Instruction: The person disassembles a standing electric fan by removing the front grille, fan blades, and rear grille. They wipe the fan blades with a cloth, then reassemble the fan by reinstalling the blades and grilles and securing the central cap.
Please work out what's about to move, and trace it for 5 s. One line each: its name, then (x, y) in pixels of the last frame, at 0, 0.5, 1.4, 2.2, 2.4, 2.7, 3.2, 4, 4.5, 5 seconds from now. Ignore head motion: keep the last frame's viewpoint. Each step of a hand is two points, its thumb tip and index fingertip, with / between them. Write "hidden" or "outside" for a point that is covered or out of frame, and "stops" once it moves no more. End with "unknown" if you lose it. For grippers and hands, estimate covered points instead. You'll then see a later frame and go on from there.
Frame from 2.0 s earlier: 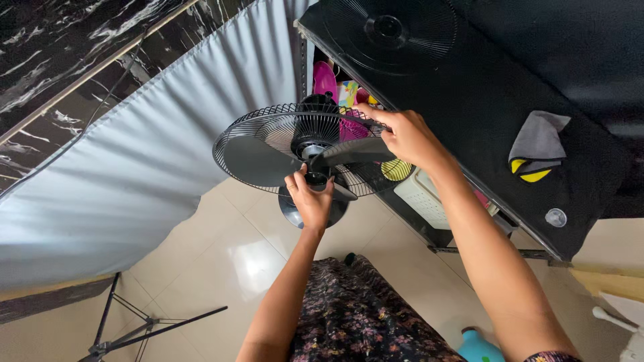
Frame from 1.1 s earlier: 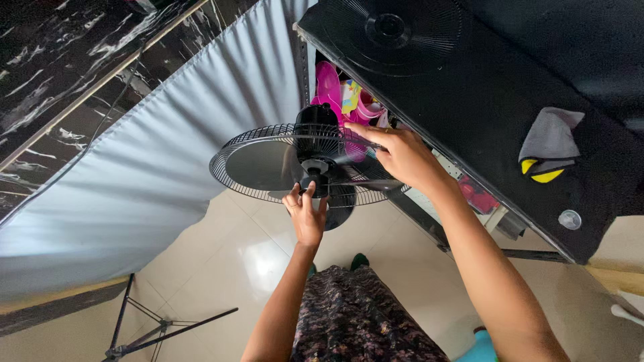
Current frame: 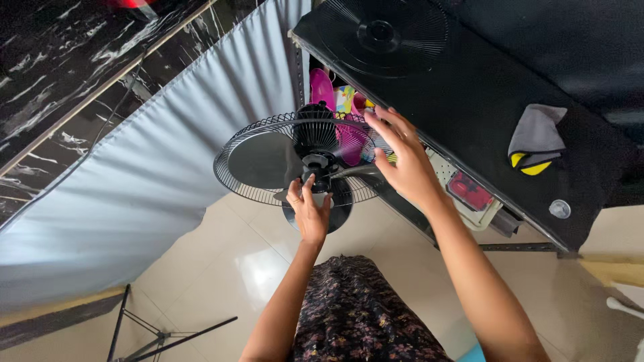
black three-blade fan propeller: (316, 176) (323, 190) (321, 189) (305, 176) stops
clear round fan cap: (560, 209) (560, 209) (560, 209) (560, 209) (560, 209) (560, 209) (537, 217) (507, 166) (507, 151) (525, 148)
grey and yellow cloth: (537, 139) (537, 139) (537, 139) (537, 139) (537, 139) (537, 139) (537, 139) (540, 147) (550, 152) (580, 153)
left hand: (330, 196)/(311, 176) (331, 212)/(325, 190) (327, 198)/(309, 191) (368, 240)/(365, 233) (390, 241)/(395, 233) (431, 231)/(440, 226) (488, 208)/(497, 205) (483, 167)/(478, 174) (477, 146)/(486, 157) (495, 156)/(505, 160)
right hand: (380, 152)/(368, 119) (389, 205)/(388, 181) (336, 206)/(333, 185) (378, 233)/(377, 216) (423, 249)/(426, 233) (478, 251)/(490, 238) (506, 225)/(524, 207) (504, 182)/(504, 168) (535, 157)/(532, 158) (527, 157)/(529, 140)

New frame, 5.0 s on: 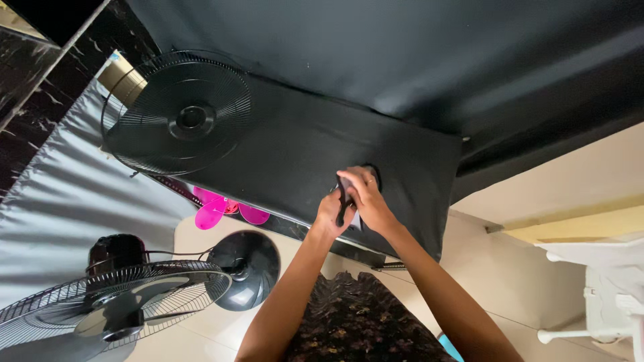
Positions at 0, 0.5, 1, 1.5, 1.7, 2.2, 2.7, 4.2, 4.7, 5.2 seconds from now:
clear round fan cap: (336, 187) (343, 185) (352, 182) (358, 186) (344, 180) hidden hidden (348, 182) (333, 185) (286, 221)
grey and yellow cloth: (352, 201) (354, 207) (356, 195) (345, 195) (355, 200) (355, 201) (351, 202) (354, 200) (360, 211) (368, 211)
left hand: (341, 183)/(352, 182) (346, 184)/(353, 179) (353, 188)/(352, 185) (356, 190)/(358, 186) (347, 184)/(349, 179) (346, 188)/(350, 183) (345, 188)/(347, 184) (348, 183)/(351, 177) (348, 188)/(339, 170) (283, 206)/(302, 197)
right hand: (349, 190)/(341, 175) (350, 177)/(345, 166) (368, 166)/(358, 160) (368, 157)/(362, 164) (363, 173)/(349, 175) (357, 177)/(345, 173) (358, 183)/(345, 172) (365, 170)/(358, 160) (367, 179)/(362, 168) (363, 176)/(365, 157)

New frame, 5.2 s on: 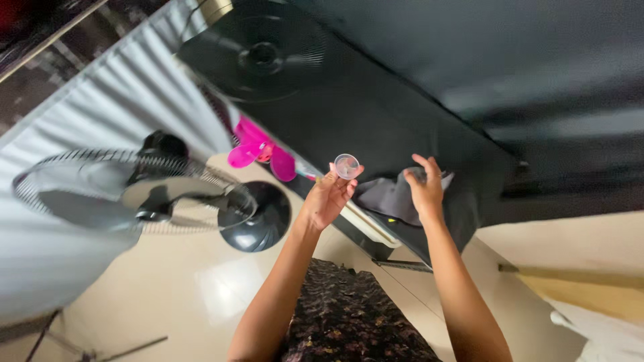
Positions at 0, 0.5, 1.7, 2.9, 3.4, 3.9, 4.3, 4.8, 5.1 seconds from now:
black three-blade fan propeller: (154, 205) (154, 205) (163, 213) (182, 206) (182, 208) (180, 204) (176, 205) (179, 207) (173, 208)
clear round fan cap: (346, 166) (235, 215) (198, 213) (177, 221) (199, 217) (191, 214) (181, 218) (194, 215) (188, 215)
left hand: (330, 165)/(348, 166) (226, 225)/(229, 214) (201, 216)/(194, 217) (164, 231)/(167, 228) (176, 228)/(177, 228) (190, 218)/(186, 216) (188, 220)/(176, 217) (187, 220)/(193, 219) (190, 216)/(184, 219)
right hand: (406, 171)/(414, 155) (276, 198)/(271, 180) (204, 231)/(176, 214) (215, 228)/(212, 214) (214, 228)/(211, 215) (212, 228)/(207, 217) (209, 232)/(202, 218) (208, 242)/(195, 216) (204, 241)/(189, 217)

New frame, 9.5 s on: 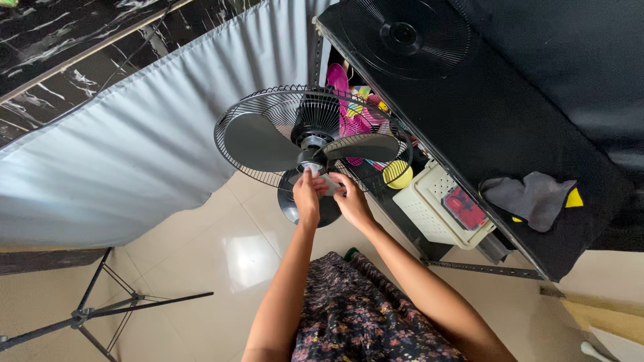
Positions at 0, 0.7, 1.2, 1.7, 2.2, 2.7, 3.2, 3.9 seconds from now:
left hand: (306, 167)/(319, 174) (307, 172)/(303, 175) (318, 169)/(308, 174) (319, 174)/(305, 167) (310, 167)/(306, 173) (316, 170)/(302, 172) (314, 167)/(309, 174) (314, 166)/(307, 173)

